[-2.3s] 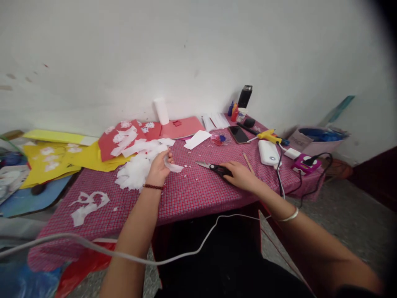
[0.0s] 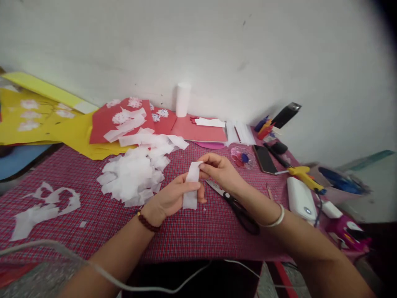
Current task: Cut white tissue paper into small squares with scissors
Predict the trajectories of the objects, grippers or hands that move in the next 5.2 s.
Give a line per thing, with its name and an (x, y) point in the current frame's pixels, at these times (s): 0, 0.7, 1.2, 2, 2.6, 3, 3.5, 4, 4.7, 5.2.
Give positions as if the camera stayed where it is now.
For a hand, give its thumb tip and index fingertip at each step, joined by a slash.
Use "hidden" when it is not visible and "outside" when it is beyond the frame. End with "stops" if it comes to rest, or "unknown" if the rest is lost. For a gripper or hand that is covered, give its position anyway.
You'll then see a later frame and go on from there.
white tissue paper strip: (192, 185) (182, 162) (179, 171) (189, 180) (188, 183) (188, 185) (188, 182) (190, 185) (179, 174) (193, 183)
left hand: (203, 184)/(204, 183) (194, 175)/(192, 167) (167, 152)/(183, 156) (181, 155)/(198, 162) (196, 175)/(200, 168) (197, 170)/(198, 168) (196, 172)/(193, 175) (201, 177)/(203, 174) (186, 161)/(184, 162) (203, 178)/(197, 178)
right hand: (198, 166)/(199, 166) (203, 172)/(201, 166) (189, 177)/(186, 173) (191, 172)/(193, 174) (202, 164)/(190, 180) (202, 163)/(189, 179) (198, 161)/(188, 175) (195, 166)/(194, 175) (234, 148)/(226, 149) (201, 168)/(203, 170)

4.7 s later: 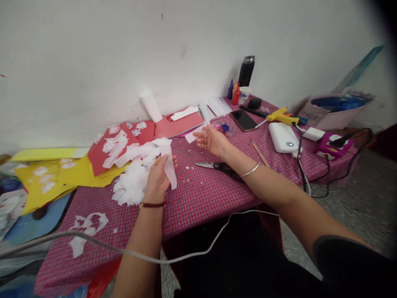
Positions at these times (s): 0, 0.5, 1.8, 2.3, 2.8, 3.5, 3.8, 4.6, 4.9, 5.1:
black-handled scissors: (220, 167) (220, 167) (168, 197) (145, 197) (148, 196) (154, 193) (153, 194) (153, 186) (153, 188) (153, 192)
white tissue paper strip: (169, 166) (182, 168) (124, 188) (124, 192) (126, 192) (124, 197) (124, 196) (127, 198) (121, 191) (120, 186)
white tissue paper strip: (195, 134) hidden (174, 163) stops
left hand: (169, 154)/(169, 156) (187, 160)/(185, 163) (118, 190)/(116, 181) (123, 192)/(114, 179) (126, 191)/(118, 177) (125, 192)/(120, 178) (129, 190)/(126, 176) (130, 195)/(127, 178) (123, 190)/(118, 175) (123, 189)/(120, 170)
right hand: (204, 125)/(199, 129) (183, 153)/(186, 154) (189, 207)/(171, 190) (163, 201)/(152, 195) (162, 197)/(156, 194) (168, 194)/(164, 195) (168, 197)/(162, 196) (162, 188)/(164, 189) (163, 186)/(168, 193) (163, 193)/(167, 196)

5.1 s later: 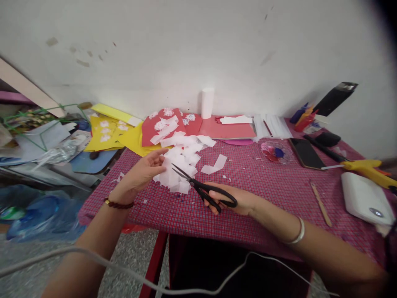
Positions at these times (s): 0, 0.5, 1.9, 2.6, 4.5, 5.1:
black-handled scissors: (201, 188) (201, 185) (201, 189) (202, 184) (208, 178) (247, 159)
white tissue paper strip: (166, 166) (176, 165) (177, 175) (177, 172) hidden hidden
left hand: (169, 169)/(170, 151) (176, 162)/(179, 155) (180, 171)/(175, 173) (180, 172)/(176, 169) unknown
right hand: (208, 193)/(202, 195) (212, 185)/(202, 192) (203, 200)/(195, 190) (206, 191)/(200, 189) (221, 179)/(205, 184) (261, 164)/(242, 163)

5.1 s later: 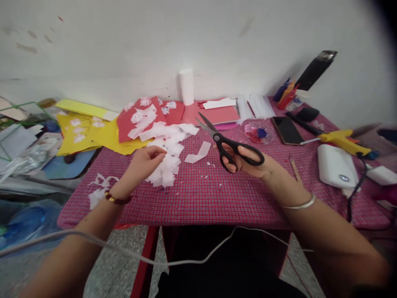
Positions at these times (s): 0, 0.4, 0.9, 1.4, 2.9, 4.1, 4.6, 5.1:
black-handled scissors: (225, 144) (231, 140) (217, 163) (190, 175) (186, 181) (184, 180) (186, 179) (186, 173)
white tissue paper strip: (198, 154) (208, 146) (166, 146) (150, 168) (151, 172) (150, 176) (152, 175) (147, 170)
left hand: (166, 156)/(168, 156) (206, 157)/(207, 153) (163, 152)/(161, 150) (152, 170)/(147, 172) (153, 172)/(148, 174) (159, 166)/(155, 173) (161, 166)/(157, 171) (152, 169)/(148, 171)
right hand: (238, 147)/(221, 148) (241, 143)/(227, 145) (229, 171)/(208, 159) (197, 185)/(183, 175) (186, 194)/(177, 180) (185, 189)/(179, 183) (185, 189)/(180, 184) (190, 179)/(185, 179)

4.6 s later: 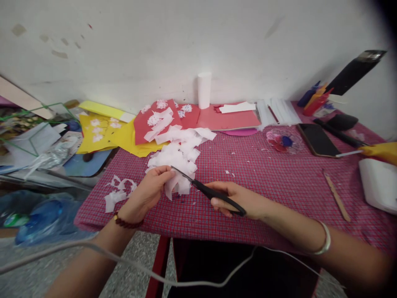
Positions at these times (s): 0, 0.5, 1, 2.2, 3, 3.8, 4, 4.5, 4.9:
black-handled scissors: (206, 190) (207, 183) (204, 188) (206, 185) (205, 185) (242, 160) stops
white tissue paper strip: (171, 183) (164, 177) (168, 178) (166, 171) (170, 170) hidden hidden hidden hidden
bunch of white tissue strips: (175, 134) (175, 134) (175, 134) (175, 134) (175, 134) (175, 134) (175, 134) (174, 132) (188, 135)
left hand: (179, 173)/(174, 178) (169, 176)/(165, 178) (175, 171)/(173, 174) (170, 170)/(162, 170) (173, 172)/(169, 172) (163, 155)/(164, 152) (167, 150)/(167, 149) (169, 134)/(167, 131) unknown
right hand: (207, 203)/(198, 194) (213, 192)/(204, 190) (212, 199)/(201, 195) (213, 190)/(210, 195) (214, 189)/(208, 197) (249, 169)/(241, 156) (250, 170)/(242, 156) stops

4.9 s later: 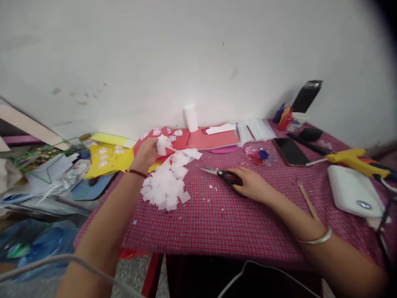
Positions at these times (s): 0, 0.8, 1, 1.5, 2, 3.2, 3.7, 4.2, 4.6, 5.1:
black-handled scissors: (225, 175) (225, 178) (225, 178) (225, 178) (225, 178) (222, 175) (227, 173) (226, 178) (221, 180) (214, 180)
bunch of white tissue strips: (176, 155) (203, 159) (200, 161) (198, 163) (191, 154) (188, 156) stops
white tissue paper strip: hidden hidden hidden hidden (193, 148) (189, 178) (189, 176) stops
right hand: (232, 182)/(225, 171) (225, 156)/(220, 164) (214, 149)/(215, 160) (214, 157)/(215, 159) (205, 144)/(203, 146) (233, 184)/(224, 173) (229, 184)/(224, 168) (229, 191)/(219, 175) (223, 192)/(216, 181) (217, 187)/(214, 186)

